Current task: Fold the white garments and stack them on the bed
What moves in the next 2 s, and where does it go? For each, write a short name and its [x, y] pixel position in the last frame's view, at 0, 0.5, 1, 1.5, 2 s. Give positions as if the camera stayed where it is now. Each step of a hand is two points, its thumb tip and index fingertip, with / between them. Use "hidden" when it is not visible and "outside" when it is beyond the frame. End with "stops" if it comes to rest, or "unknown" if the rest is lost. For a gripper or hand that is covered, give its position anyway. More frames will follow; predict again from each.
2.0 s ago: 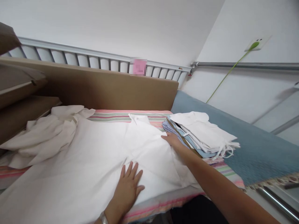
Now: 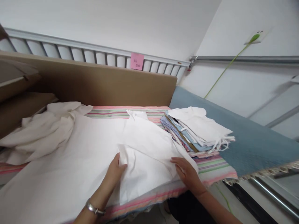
left hand: [127, 163]/[124, 153] [120, 160]/[114, 151] [120, 158]/[117, 151] [113, 160]/[112, 145] [132, 178]/[135, 164]
right hand: [176, 166]/[169, 162] [169, 155]/[169, 158] [158, 172]/[154, 162] [139, 177]/[134, 166] [135, 159]/[131, 154]

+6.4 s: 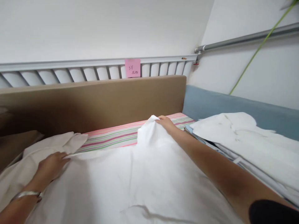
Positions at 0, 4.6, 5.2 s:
large white garment: [131, 184] outside outside
left hand: [67, 156]/[66, 158] [14, 198]/[2, 211] outside
right hand: [156, 120]/[155, 120] [177, 172]/[173, 162] unknown

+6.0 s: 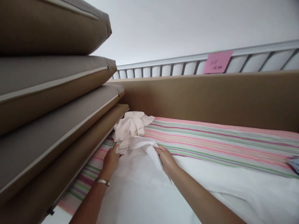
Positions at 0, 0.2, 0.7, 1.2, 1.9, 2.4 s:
left hand: [119, 152]/[119, 144] [122, 148]/[126, 142] [120, 139]/[122, 135] [136, 149]/[137, 145] [118, 145]/[118, 147] [126, 153]/[125, 155]
right hand: [152, 147]/[150, 145] [153, 147]/[152, 147] [155, 142]/[154, 145] [162, 134]/[157, 136] [150, 131]/[148, 135] [148, 132]/[147, 136]

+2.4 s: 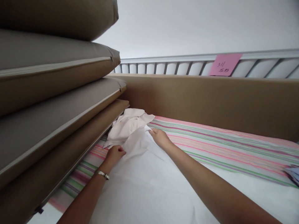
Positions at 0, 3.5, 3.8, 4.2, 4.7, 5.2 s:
large white garment: [180, 193] [178, 204] [189, 206] outside outside outside
right hand: [149, 131]/[148, 135] [279, 194]/[283, 186] outside/[294, 186] outside outside outside

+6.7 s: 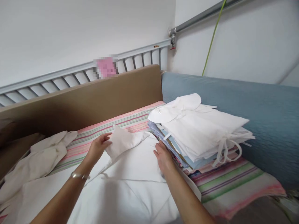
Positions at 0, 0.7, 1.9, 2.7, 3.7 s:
large white garment: [112, 187] [101, 190] [98, 214] [96, 193] [99, 194]
left hand: [111, 144]/[111, 136] [126, 191]/[134, 185] [128, 214]/[130, 187] [119, 162]/[118, 167] [119, 163]/[114, 155]
right hand: [157, 144]/[158, 138] [153, 147]/[152, 141] [135, 181]/[129, 182] [153, 147]/[150, 144] [147, 141]/[148, 139]

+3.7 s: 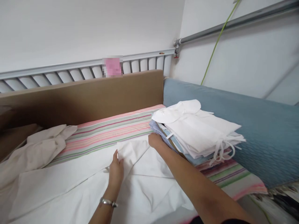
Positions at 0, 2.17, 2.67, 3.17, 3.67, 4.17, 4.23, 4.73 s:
large white garment: [100, 187] [94, 199] [115, 185] [114, 189] [115, 186] [119, 191] [118, 192] [116, 190]
right hand: [148, 140]/[149, 138] [7, 214]/[27, 200] unknown

